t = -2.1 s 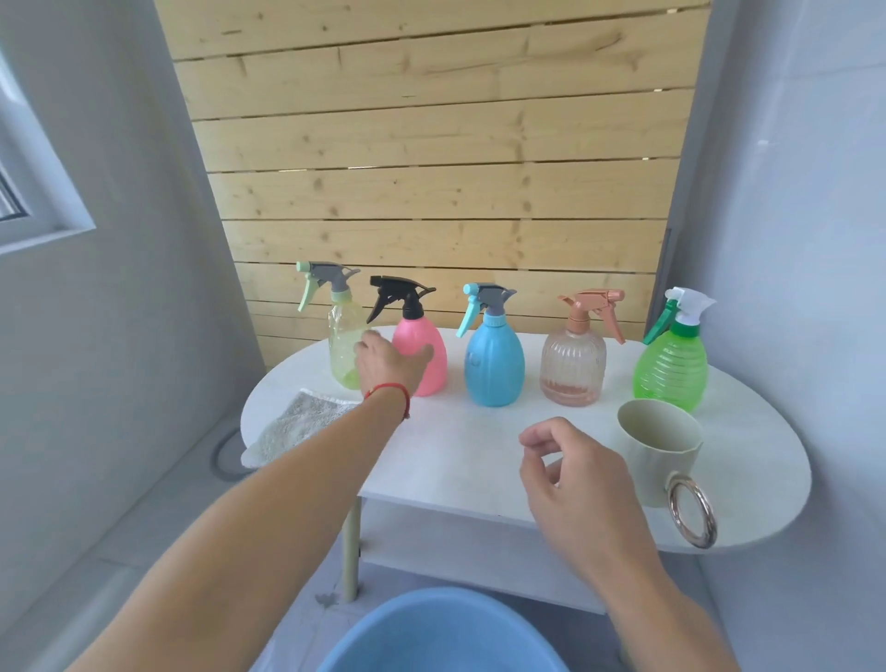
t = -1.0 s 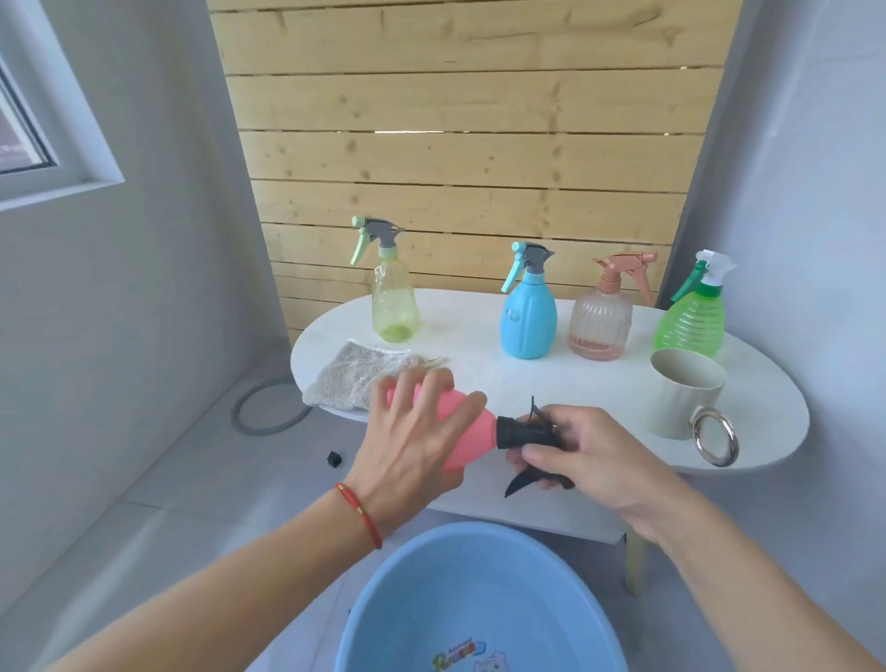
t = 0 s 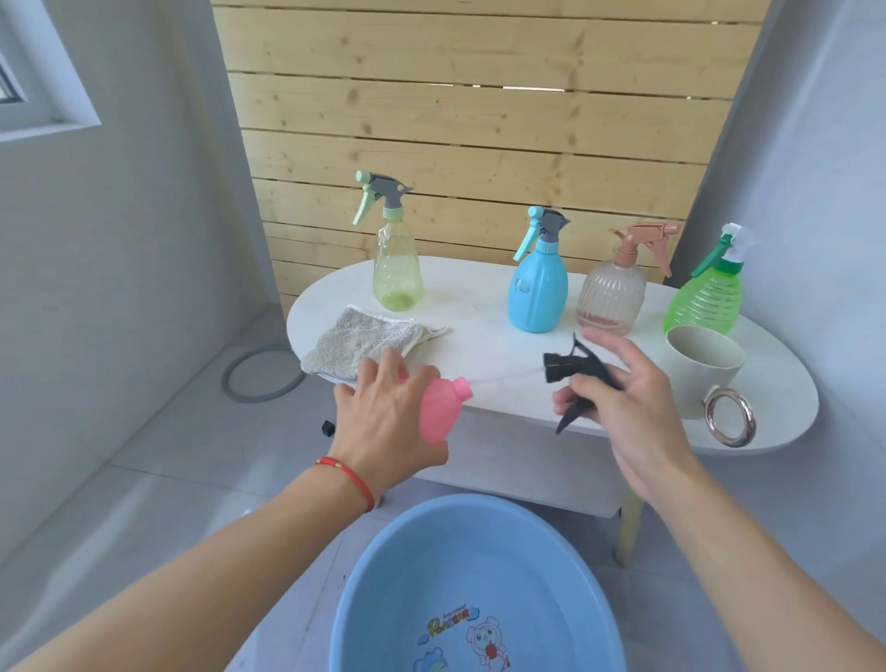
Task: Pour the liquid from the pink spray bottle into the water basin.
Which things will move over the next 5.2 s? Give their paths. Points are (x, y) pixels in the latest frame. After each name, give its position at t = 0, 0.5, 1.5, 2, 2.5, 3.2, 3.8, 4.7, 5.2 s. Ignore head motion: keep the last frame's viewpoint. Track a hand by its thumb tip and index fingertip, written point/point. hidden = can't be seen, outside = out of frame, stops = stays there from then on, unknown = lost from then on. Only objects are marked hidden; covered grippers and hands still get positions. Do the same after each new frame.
pink spray bottle body: (419, 413) (406, 450) (450, 470) (446, 497) (433, 519) (416, 526) (426, 509) (459, 524) (456, 534)
cream mug with metal ring handle: (699, 370) (699, 370) (692, 371) (600, 449) (512, 618) (477, 628) (542, 486) (542, 452) (544, 454)
left hand: (439, 446)/(435, 381) (433, 470)/(415, 409) (482, 480)/(480, 426) (480, 509)/(484, 459) (463, 536)/(473, 473) (444, 544)/(458, 479) (443, 527)/(462, 469) (476, 543)/(492, 481) (472, 554)/(490, 493)
right hand: (579, 383)/(583, 332) (578, 369)/(588, 368) (732, 399)/(731, 432) (671, 446)/(745, 493) (551, 638)/(540, 627) (514, 621)/(532, 659) (584, 478)/(630, 520) (580, 456)/(624, 482) (579, 457)/(625, 485)

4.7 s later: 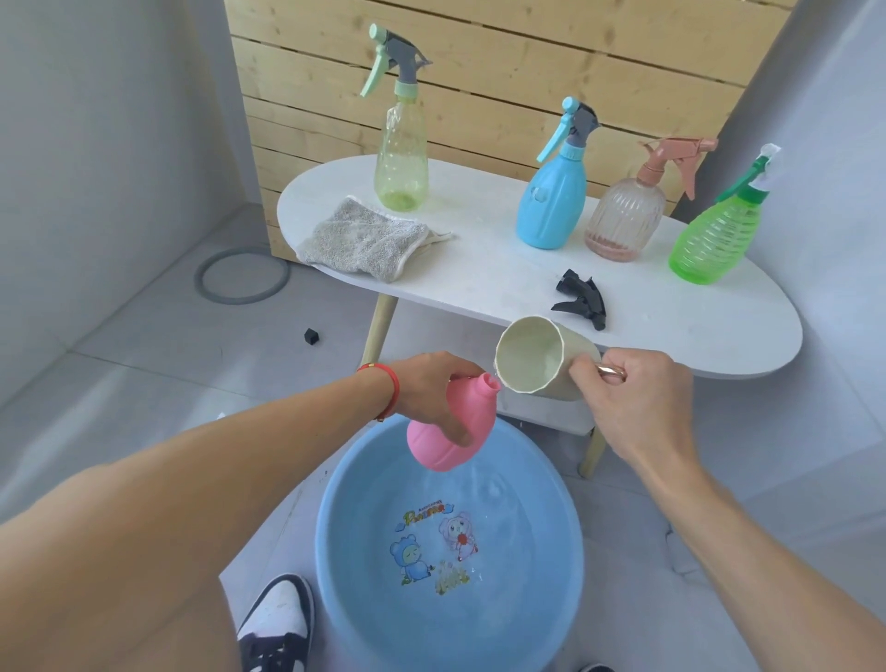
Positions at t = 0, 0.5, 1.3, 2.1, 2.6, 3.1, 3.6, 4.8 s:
pink spray bottle body: (453, 424) (448, 433) (449, 438) (445, 436) (443, 431) (415, 422) (417, 437) (436, 448)
cream mug with metal ring handle: (545, 359) (548, 361) (552, 355) (550, 347) (548, 346) (490, 488) (462, 535) (540, 390)
left hand: (471, 439)/(488, 386) (466, 449)/(485, 397) (467, 453)/(485, 401) (468, 451)/(488, 397) (471, 446)/(491, 393) (447, 434)/(433, 403) (444, 452)/(440, 423) (459, 469)/(469, 420)
right hand: (586, 362)/(631, 385) (586, 363)/(634, 387) (589, 360)/(630, 394) (589, 348)/(602, 391) (586, 353)/(597, 397) (512, 499)/(506, 512) (481, 543)/(480, 557) (585, 397)/(633, 422)

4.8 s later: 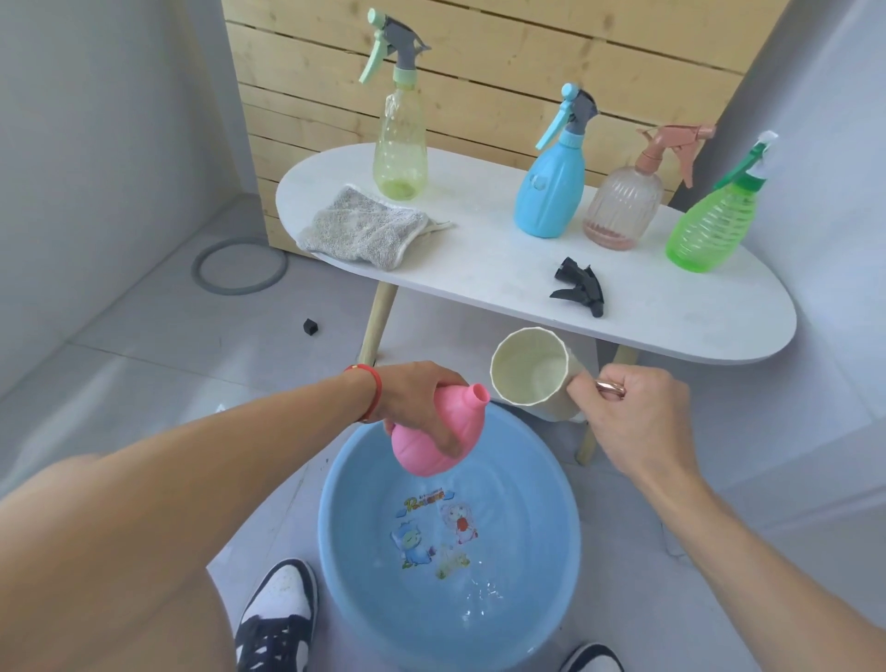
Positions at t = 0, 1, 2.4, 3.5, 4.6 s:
pink spray bottle body: (438, 432) (440, 444) (439, 450) (419, 440) (442, 433)
cream mug with metal ring handle: (540, 374) (547, 375) (535, 366) (483, 504) (557, 375)
left hand: (460, 452)/(470, 405) (464, 464)/(472, 417) (461, 471)/(467, 430) (445, 460)/(445, 418) (464, 448)/(474, 402)
right hand: (584, 380)/(630, 404) (587, 380)/(615, 412) (574, 378)/(586, 415) (504, 546)/(492, 544) (606, 375)/(632, 404)

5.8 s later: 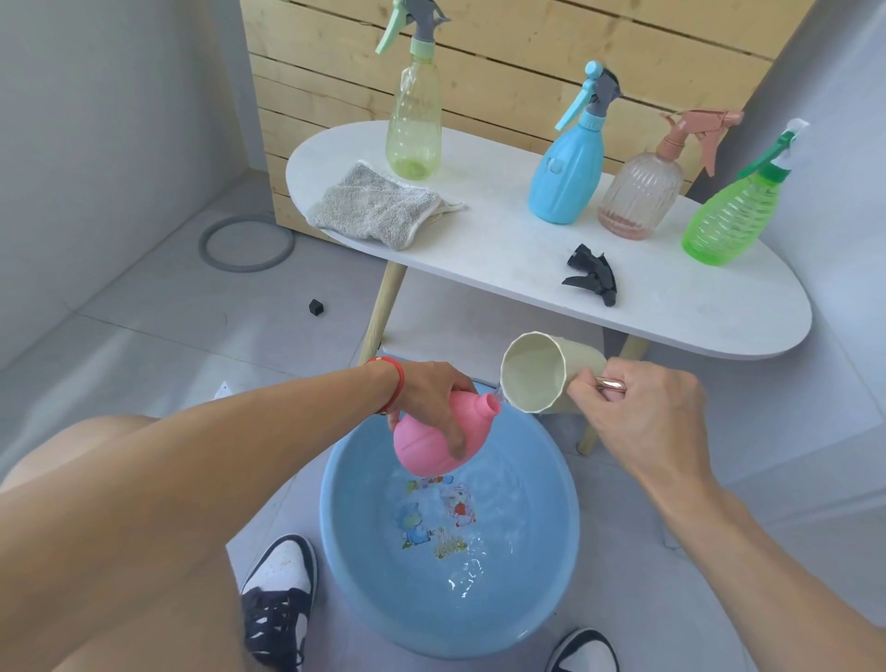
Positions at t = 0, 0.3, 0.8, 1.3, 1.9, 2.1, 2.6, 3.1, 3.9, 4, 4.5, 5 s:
pink spray bottle body: (443, 434) (444, 435) (444, 436) (444, 437) (443, 434) (438, 432) (429, 424) (423, 411) (444, 419) (446, 420) (442, 430) (443, 430)
cream mug with metal ring handle: (550, 374) (553, 371) (558, 365) (551, 359) (542, 352) (544, 392) (505, 485) (443, 499) (555, 372) (552, 373) (541, 372) (547, 365)
left hand: (464, 454)/(477, 408) (464, 454)/(476, 410) (463, 455)/(477, 409) (465, 458)/(475, 413) (463, 454)/(475, 410) (457, 449)/(470, 405) (449, 441)/(461, 398) (445, 425)/(456, 383) (469, 433)/(483, 387) (470, 435)/(483, 390) (465, 447)/(481, 395) (465, 450)/(481, 399)
right hand: (591, 377)/(633, 402) (593, 374)/(625, 410) (600, 364)/(619, 405) (592, 360)/(604, 402) (582, 365)/(594, 405) (579, 383)/(611, 417) (510, 523)/(501, 519) (475, 496)/(478, 519) (606, 377)/(649, 411) (603, 375)/(652, 403) (584, 379)/(626, 403) (588, 372)/(627, 404)

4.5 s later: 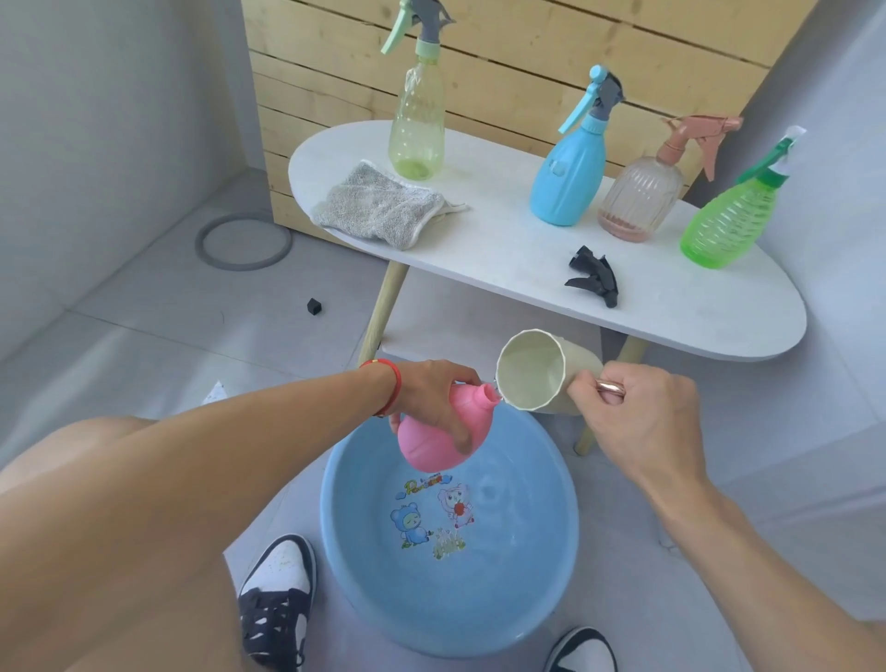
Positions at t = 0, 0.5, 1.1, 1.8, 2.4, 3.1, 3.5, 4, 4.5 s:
pink spray bottle body: (446, 430) (446, 429) (445, 433) (447, 435) (450, 434) (436, 427) (421, 440) (448, 410) (491, 393)
cream mug with metal ring handle: (547, 373) (553, 367) (559, 362) (556, 360) (550, 359) (538, 420) (550, 415) (581, 407) (747, 271)
left hand: (469, 447)/(484, 395) (469, 449)/(484, 399) (467, 452)/(481, 403) (468, 453)/(481, 401) (472, 454)/(485, 401) (459, 447)/(472, 396) (456, 461)/(457, 420) (489, 417)/(481, 386) (529, 399)/(522, 364)
right hand: (589, 379)/(632, 403) (593, 373)/(633, 404) (600, 362)/(623, 403) (593, 360)/(610, 403) (588, 360)/(599, 402) (556, 445)/(572, 466) (570, 442)/(581, 464) (606, 404)/(612, 444) (767, 283)/(741, 324)

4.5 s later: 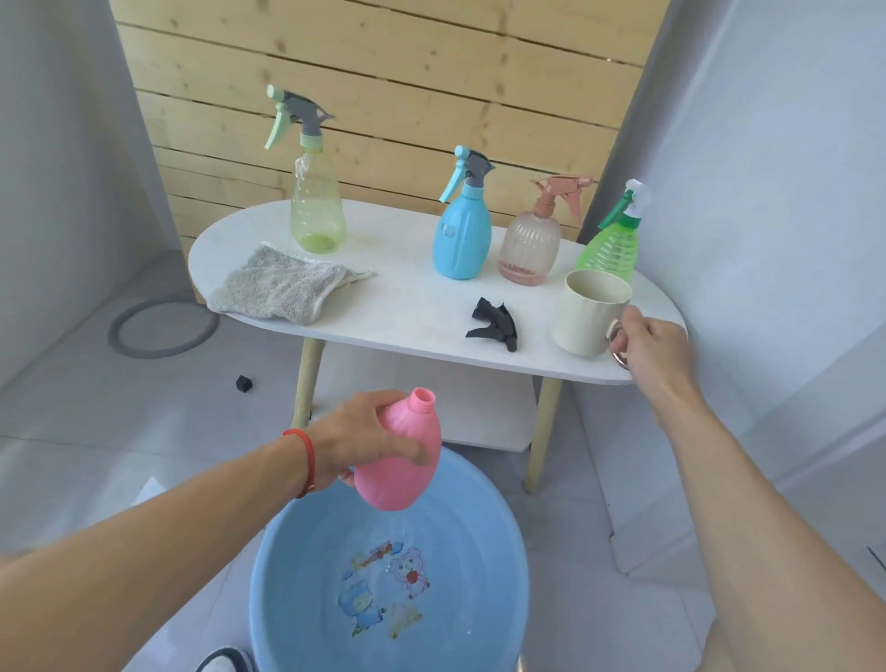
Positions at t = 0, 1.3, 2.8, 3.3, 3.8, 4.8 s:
pink spray bottle body: (399, 454) (373, 436) (390, 448) (390, 434) (403, 443) (391, 227)
black trigger spray head: (494, 323) (542, 323) (434, 410) (444, 386) (427, 379) (388, 147)
left hand: (433, 455)/(429, 420) (406, 429)/(397, 389) (425, 461)/(420, 410) (429, 442)/(426, 389) (434, 457)/(440, 405) (428, 197)/(386, 172)
right hand: (631, 313)/(618, 352) (533, 330)/(529, 303) (432, 396)/(455, 412) (467, 357)/(463, 389) (422, 372)/(473, 393) (483, 288)/(469, 299)

